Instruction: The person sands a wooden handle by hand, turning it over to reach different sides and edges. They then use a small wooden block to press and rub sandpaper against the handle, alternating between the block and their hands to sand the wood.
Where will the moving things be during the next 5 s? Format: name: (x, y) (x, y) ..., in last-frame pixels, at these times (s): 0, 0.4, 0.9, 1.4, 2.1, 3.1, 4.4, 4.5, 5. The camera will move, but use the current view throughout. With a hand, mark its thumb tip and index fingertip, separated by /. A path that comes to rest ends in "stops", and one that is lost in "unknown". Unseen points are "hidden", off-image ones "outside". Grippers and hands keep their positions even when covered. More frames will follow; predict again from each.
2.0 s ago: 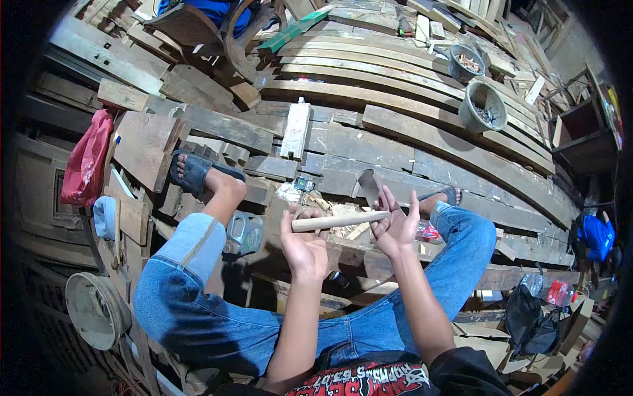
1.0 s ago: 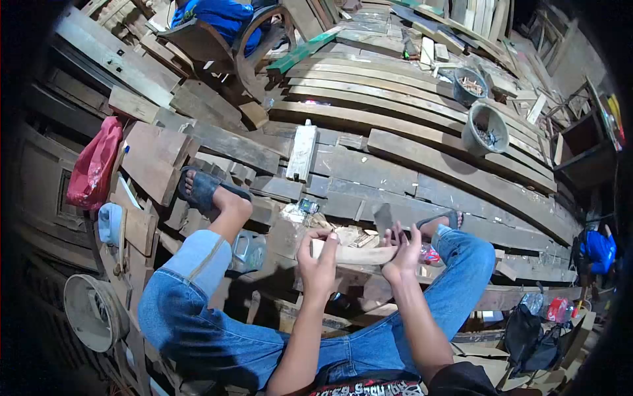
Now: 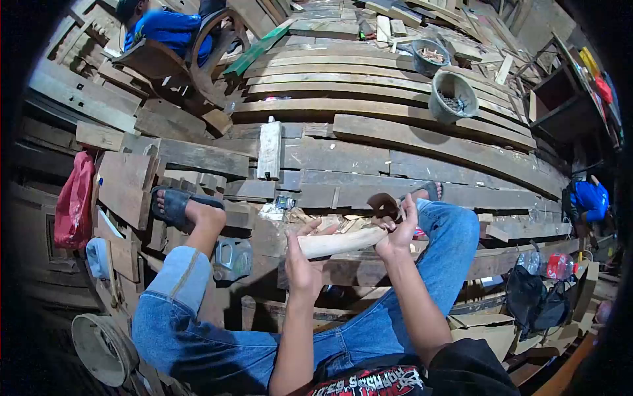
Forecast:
pale wooden handle: (342, 243) (345, 233) (362, 238) (365, 251) hidden (297, 271) (287, 230) (280, 234) (264, 242)
brown sandpaper piece: (383, 205) (402, 207) (407, 208) (359, 203) hidden (297, 231) (320, 232) (321, 240) (335, 229)
left hand: (288, 230)/(318, 220) (300, 234)/(314, 220) (328, 249)/(333, 231) (344, 269)/(355, 250) (369, 302)/(375, 290) (259, 240)/(263, 239) (295, 231)/(294, 229) (284, 233)/(284, 229) (267, 233)/(267, 224)
right hand: (412, 194)/(397, 203) (437, 200)/(417, 209) (430, 194)/(413, 203) (389, 194)/(374, 199) (307, 219)/(299, 226) (305, 267)/(300, 229) (318, 262)/(319, 230) (322, 265)/(327, 221) (329, 264)/(335, 225)

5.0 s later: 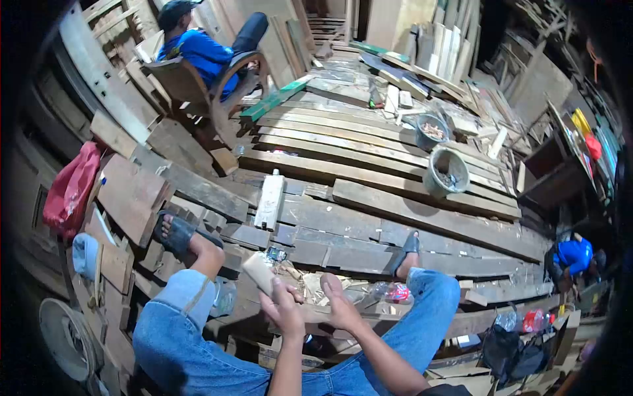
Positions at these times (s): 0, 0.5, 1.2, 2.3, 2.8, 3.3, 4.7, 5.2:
pale wooden handle: (272, 288) (288, 285) (314, 294) (320, 291) (326, 295) (323, 306) (330, 305) (329, 307)
brown sandpaper piece: (330, 286) (323, 293) (343, 279) (348, 273) (345, 265) (339, 285) (349, 283) (358, 273)
left hand: (277, 281)/(276, 273) (298, 285)/(293, 281) (320, 286)/(318, 278) (310, 281)/(328, 293) (316, 284)/(332, 296) (311, 284)/(327, 298) (331, 289)/(330, 295) (328, 293)/(327, 296)
right hand: (321, 315)/(330, 282) (315, 300)/(325, 279) (340, 277)/(353, 266) (343, 275)/(343, 269) (342, 274)/(339, 272) (352, 269)/(337, 272) (347, 274)/(350, 281) (350, 266)/(352, 273)

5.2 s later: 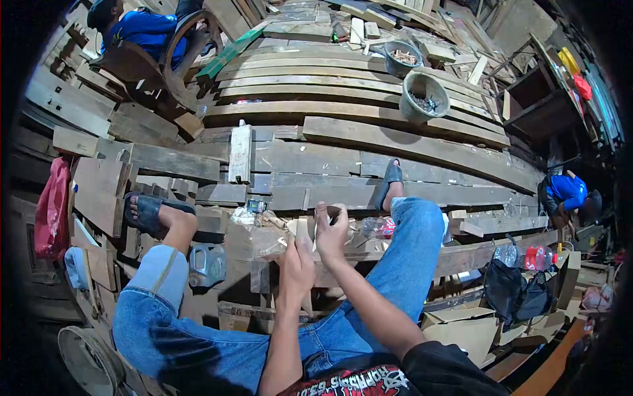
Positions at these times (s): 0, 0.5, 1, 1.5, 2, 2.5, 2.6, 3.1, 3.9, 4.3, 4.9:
pale wooden handle: (304, 255) (311, 251) (318, 251) (324, 250) (313, 247) (317, 243) (322, 242) (319, 241) (299, 247) (289, 253) (286, 250)
brown sandpaper piece: (329, 213) (331, 217) (339, 227) (342, 224) (335, 222) (344, 235) (353, 221) (346, 235) (368, 208) (364, 211) (352, 212)
left hand: (299, 240)/(301, 243) (312, 243)/(313, 244) (316, 245)/(314, 242) (321, 243)/(320, 248) (311, 244)/(312, 242) (312, 240)/(313, 242) (314, 244)/(316, 242) (312, 241)/(311, 238) (292, 231)/(302, 240) (275, 229)/(288, 235) (290, 229)/(289, 234)
right hand: (319, 205)/(323, 213) (331, 203)/(327, 209) (339, 215)/(335, 218) (349, 204)/(346, 203) (340, 200)/(340, 202) (345, 224)/(338, 220) (356, 214)/(342, 208) (351, 223)/(344, 219) (374, 196)/(369, 194) (370, 199)/(362, 200) (358, 203)/(351, 200)

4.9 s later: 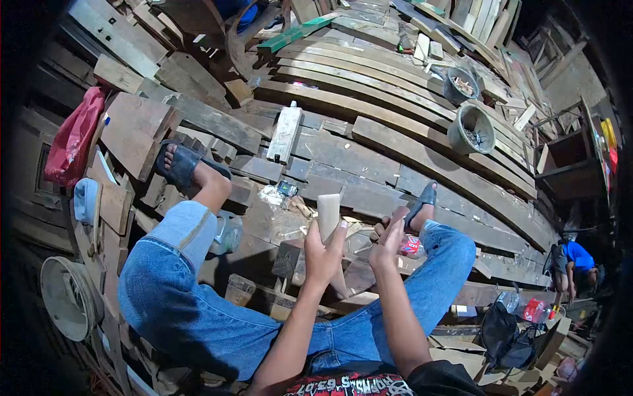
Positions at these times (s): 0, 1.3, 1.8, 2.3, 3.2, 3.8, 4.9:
pale wooden handle: (331, 242) (335, 224) (339, 229) (329, 225) (295, 235) (323, 240) (354, 231)
brown sandpaper piece: (395, 221) (373, 218) (369, 216) (364, 218) (346, 230) (348, 225) (363, 230)
left hand: (342, 222)/(338, 227) (342, 227)/(338, 213) (345, 231)/(340, 214) (341, 225)/(331, 211) (303, 216)/(302, 213) (343, 224)/(335, 228) (359, 237)/(355, 231)
right hand: (404, 215)/(395, 210) (376, 211)/(370, 211) (366, 209)/(366, 211) (363, 214)/(371, 210) (340, 221)/(339, 221) (345, 223)/(342, 220) (356, 224)/(344, 227)

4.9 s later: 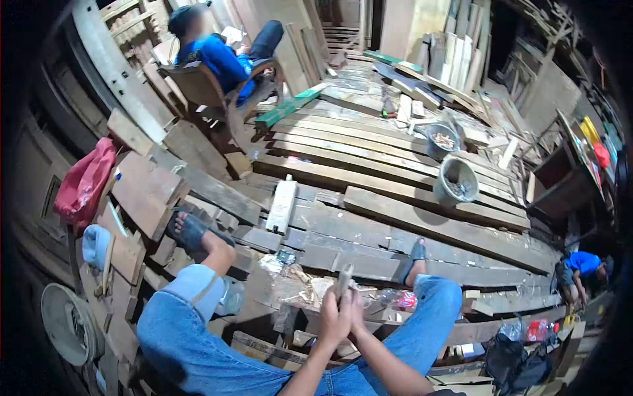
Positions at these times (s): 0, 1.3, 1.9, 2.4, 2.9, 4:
pale wooden handle: (343, 289) (355, 311) (358, 308) (360, 295) (363, 305) (370, 308)
brown sandpaper piece: (353, 289) (383, 293) (386, 288) (377, 286) (381, 294) (393, 284)
left hand: (347, 294)/(345, 289) (352, 296)/(357, 285) (359, 299)/(360, 286) (359, 302)/(356, 289) (378, 314)/(361, 295) (385, 320)/(367, 295)
right hand: (347, 284)/(337, 287) (379, 299)/(369, 305) (393, 272)/(382, 273) (389, 267)/(366, 274) (390, 269)/(366, 275) (398, 265)/(381, 264)

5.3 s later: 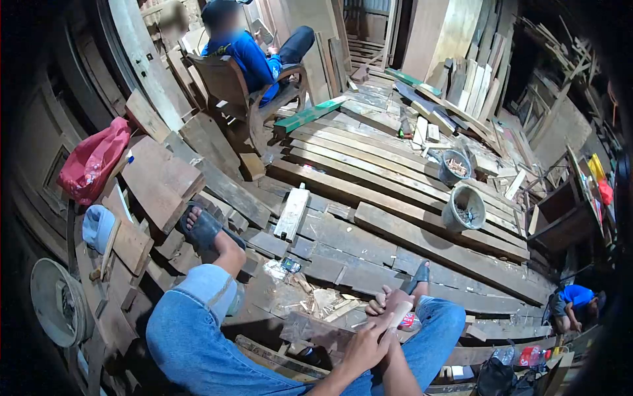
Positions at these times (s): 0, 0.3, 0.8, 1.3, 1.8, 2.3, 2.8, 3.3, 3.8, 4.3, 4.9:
pale wooden handle: (392, 323) (388, 320) (370, 315) (369, 319) (368, 322) (374, 326) (350, 328) (359, 322) (365, 319) (370, 318) (365, 316)
brown sandpaper piece: (398, 302) (399, 305) (377, 309) (381, 304) (380, 310) (388, 311) (363, 307) (373, 306) (375, 309) (376, 304) (362, 303)
left hand: (392, 331)/(391, 313) (387, 330)/(382, 316) (376, 318)/(369, 306) (370, 322)/(365, 310) (371, 323)/(366, 312) (377, 327)/(371, 315) (356, 316)/(361, 314) (362, 320)/(361, 310) (367, 319)/(367, 309) stops
right hand: (412, 298)/(384, 284) (409, 296)/(381, 285) (384, 295)/(355, 294) (388, 291)/(359, 295) (389, 293)/(363, 303) (397, 297)/(372, 302) (365, 292)/(360, 299) (382, 289)/(365, 294) (383, 294)/(370, 296) (379, 294)/(365, 297) (368, 292)/(362, 292)

